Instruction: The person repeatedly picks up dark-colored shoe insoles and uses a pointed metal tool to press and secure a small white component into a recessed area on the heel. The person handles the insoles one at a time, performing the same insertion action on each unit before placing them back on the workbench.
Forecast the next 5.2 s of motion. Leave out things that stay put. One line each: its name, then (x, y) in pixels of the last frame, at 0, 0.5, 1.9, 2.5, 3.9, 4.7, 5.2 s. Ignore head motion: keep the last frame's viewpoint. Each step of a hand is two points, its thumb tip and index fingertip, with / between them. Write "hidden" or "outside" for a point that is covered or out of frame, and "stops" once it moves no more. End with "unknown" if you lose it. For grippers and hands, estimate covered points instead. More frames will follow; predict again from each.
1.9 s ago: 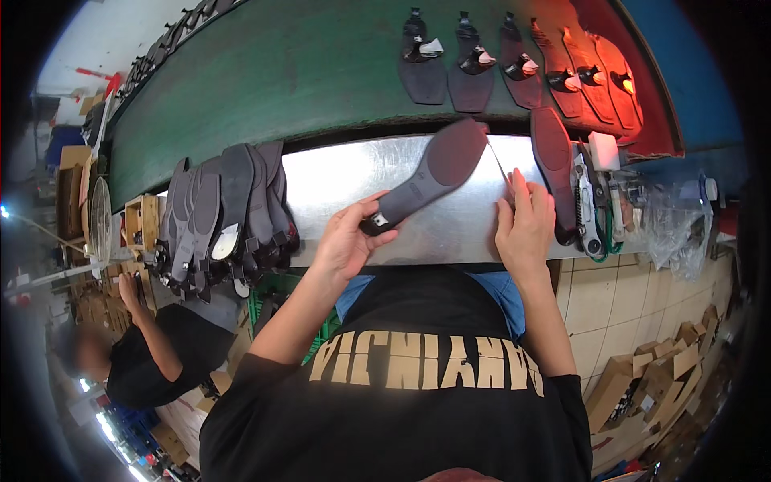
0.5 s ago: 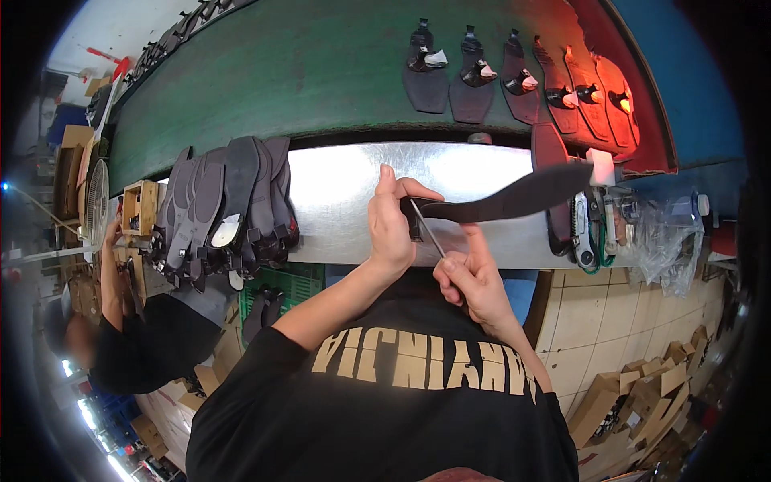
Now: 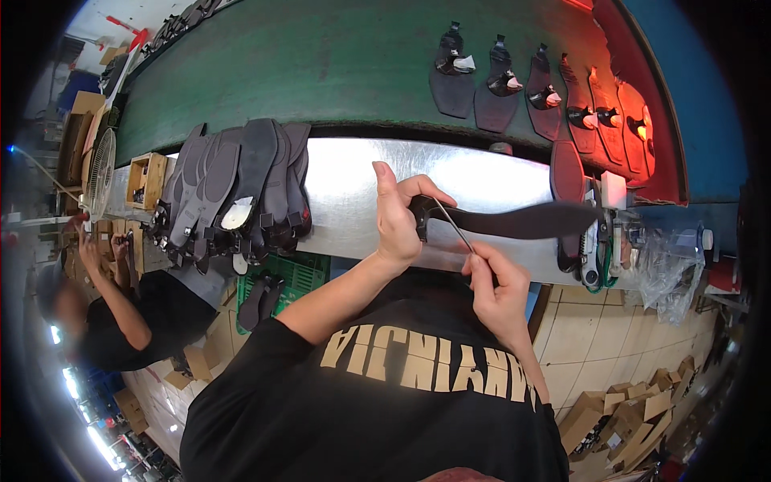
dark shoe sole with attached heel: (506, 223) (517, 207) (454, 137) (483, 155) (415, 166) (441, 165) (552, 175)
pointed metal tool with wooden handle: (471, 249) (440, 268) (445, 265) (493, 229) (482, 252) (494, 243) (584, 252)
left hand: (373, 164)/(444, 206) (392, 148)/(435, 198) (413, 149)/(465, 201) (459, 179)/(487, 184) (470, 223)/(471, 182) (466, 221)/(469, 196) (472, 158)/(470, 133)
right hand: (474, 258)/(468, 244) (452, 275)/(446, 265) (462, 270)/(463, 270) (461, 250)/(466, 225) (487, 251)/(491, 207) (495, 247)/(481, 225) (567, 242)/(576, 233)

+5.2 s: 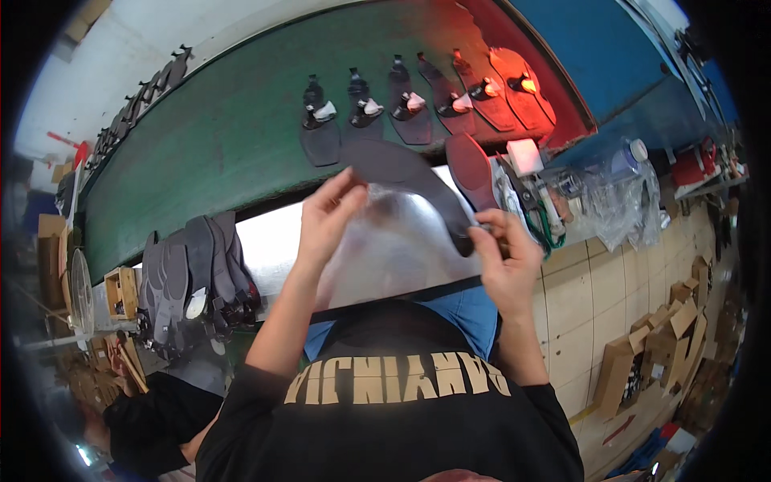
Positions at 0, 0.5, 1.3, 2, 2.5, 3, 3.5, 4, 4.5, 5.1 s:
dark shoe sole with attached heel: (416, 181) (452, 189) stops
pointed metal tool with wooden handle: (496, 231) (448, 231) (440, 229) (432, 227) stops
dark square-toed shoe sole: (320, 134) (320, 134) (409, 254) (398, 268) (400, 273) (395, 278) (390, 288) (401, 283) stops
black heel with white patch: (318, 114) (320, 122) (370, 250) (338, 271) (338, 274) (338, 276) (347, 288) (358, 280) stops
left hand: (361, 193)/(357, 170) (321, 127)/(308, 121) (371, 249)/(375, 230) (342, 266)/(343, 240) (348, 275)/(346, 249) (352, 281)/(351, 254) (346, 298)/(357, 271) (356, 288)/(369, 258) (358, 286)/(371, 253) (365, 282)/(378, 258)
right hand: (474, 230)/(480, 218) (455, 242)/(449, 225) (434, 232)/(444, 219) (398, 290)/(393, 249) (398, 292)/(389, 259) (401, 292)/(385, 261) (397, 300)/(379, 271) (398, 295)/(386, 266) (397, 295)/(388, 284) (390, 306)/(389, 289)

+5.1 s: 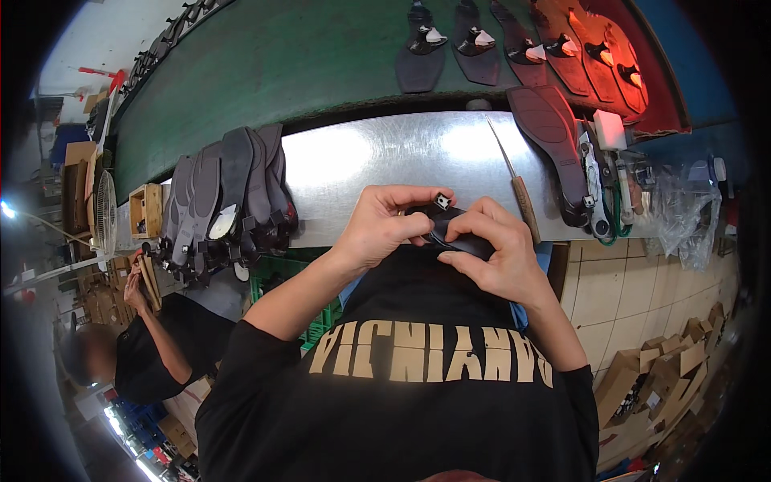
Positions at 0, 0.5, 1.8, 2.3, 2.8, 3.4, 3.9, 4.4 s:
pointed metal tool with wooden handle: (514, 176) (514, 176) (512, 172) (447, 228) (462, 206) (453, 225) (415, 252) (438, 208)
dark square-toed shoe sole: (467, 235) (472, 225) (433, 158) (466, 144) (475, 155) (479, 190) (479, 160) (404, 108)
black heel with white patch: (436, 217) (438, 211) (370, 203) (408, 209) (418, 217) (401, 202) (392, 188) (416, 203)
left hand: (428, 222)/(448, 197) (427, 203)/(445, 174) (361, 180)/(375, 176) (402, 174)/(420, 178) (408, 172)/(421, 186) (327, 180)/(415, 189) (334, 141)/(390, 171) (362, 140)/(415, 157)
right hand: (452, 255)/(455, 235) (462, 241)/(463, 229) (507, 182)/(514, 155) (459, 233)/(457, 188) (460, 220)/(454, 192) (454, 233)/(434, 215) (439, 248)/(428, 237) (449, 216)/(450, 214)

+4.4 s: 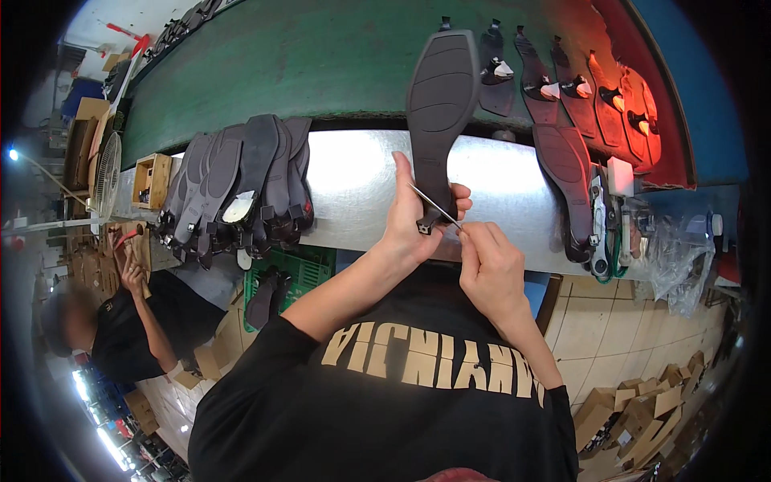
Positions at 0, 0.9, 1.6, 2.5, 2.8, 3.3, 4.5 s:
pointed metal tool with wooden handle: (460, 228) (529, 222) (708, 360) (628, 423) (629, 428) hidden (480, 239)
dark square-toed shoe sole: (436, 127) (502, 117) (598, 171) stops
black heel with white patch: (430, 219) (496, 194) (612, 234) stops
dark square-toed shoe sole: (449, 83) (449, 83) (449, 83) (449, 83) (449, 83) (441, 78) (484, 189)
black heel with white patch: (459, 63) (459, 63) (459, 63) (459, 63) (453, 63) (442, 55) (480, 187)
left hand: (395, 150)/(443, 176) (442, 128)/(509, 151) outside (418, 63)/(407, 52) (429, 69)/(417, 57) (419, 68)/(412, 56) (431, 169)/(451, 174)
right hand: (466, 237)/(468, 236) (508, 208)/(521, 198) unknown

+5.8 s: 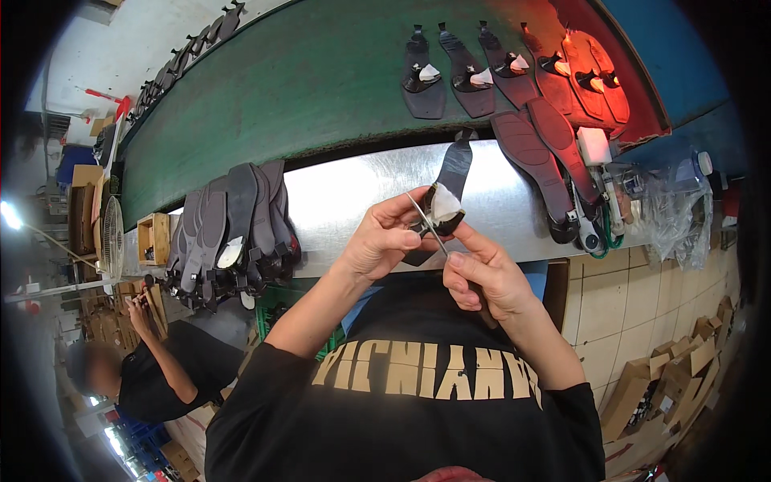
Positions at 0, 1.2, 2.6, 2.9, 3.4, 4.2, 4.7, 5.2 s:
pointed metal tool with wooden handle: (448, 255) (468, 256) (451, 245) (453, 243) (452, 251) (495, 167) (496, 184) (496, 184)
dark square-toed shoe sole: (448, 187) (448, 187) (448, 187) (448, 187) (448, 187) (448, 187) (427, 223) (425, 213)
black heel with white patch: (438, 211) (413, 189) (432, 212) (436, 210) (438, 210) (374, 204) (375, 209) (400, 221)
left hand: (414, 239)/(429, 184) (424, 221)/(399, 165) (424, 222)/(426, 187) (432, 235)/(422, 187) (437, 238)/(425, 186) (355, 195)/(365, 178) (367, 207)/(367, 191) (384, 220)/(392, 202)
right hand: (453, 256)/(439, 217) (470, 220)/(456, 194) (456, 236)/(451, 192) (456, 238)/(458, 193) (454, 243)/(450, 202) (501, 189)/(485, 152) (447, 188)/(456, 179) (456, 233)/(476, 216)

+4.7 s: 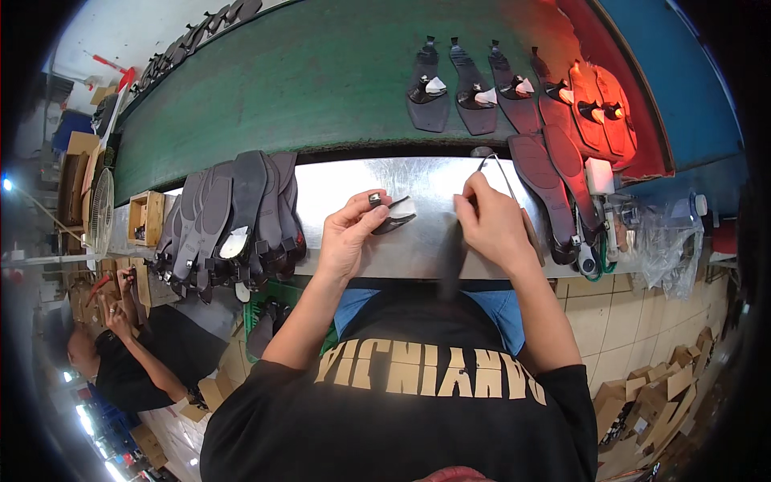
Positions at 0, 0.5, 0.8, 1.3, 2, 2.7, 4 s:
dark square-toed shoe sole: (455, 235) (478, 229) (464, 247) (454, 256) (452, 253) (454, 258) (467, 256)
black heel with white patch: (389, 213) (416, 229) (422, 241) (420, 247) (419, 246) (421, 251) (432, 249)
left hand: (381, 211)/(382, 195) (399, 225)/(408, 208) (404, 233)/(413, 213) (411, 252)/(418, 224) (412, 252)/(418, 227) (410, 261)/(422, 234) (413, 248)/(437, 225)
right hand: (461, 201)/(469, 193) (472, 246)/(492, 232) (453, 272)/(469, 251) (452, 279)/(457, 247) (453, 274)/(453, 243) (453, 276)/(450, 245) (451, 268)/(449, 256)

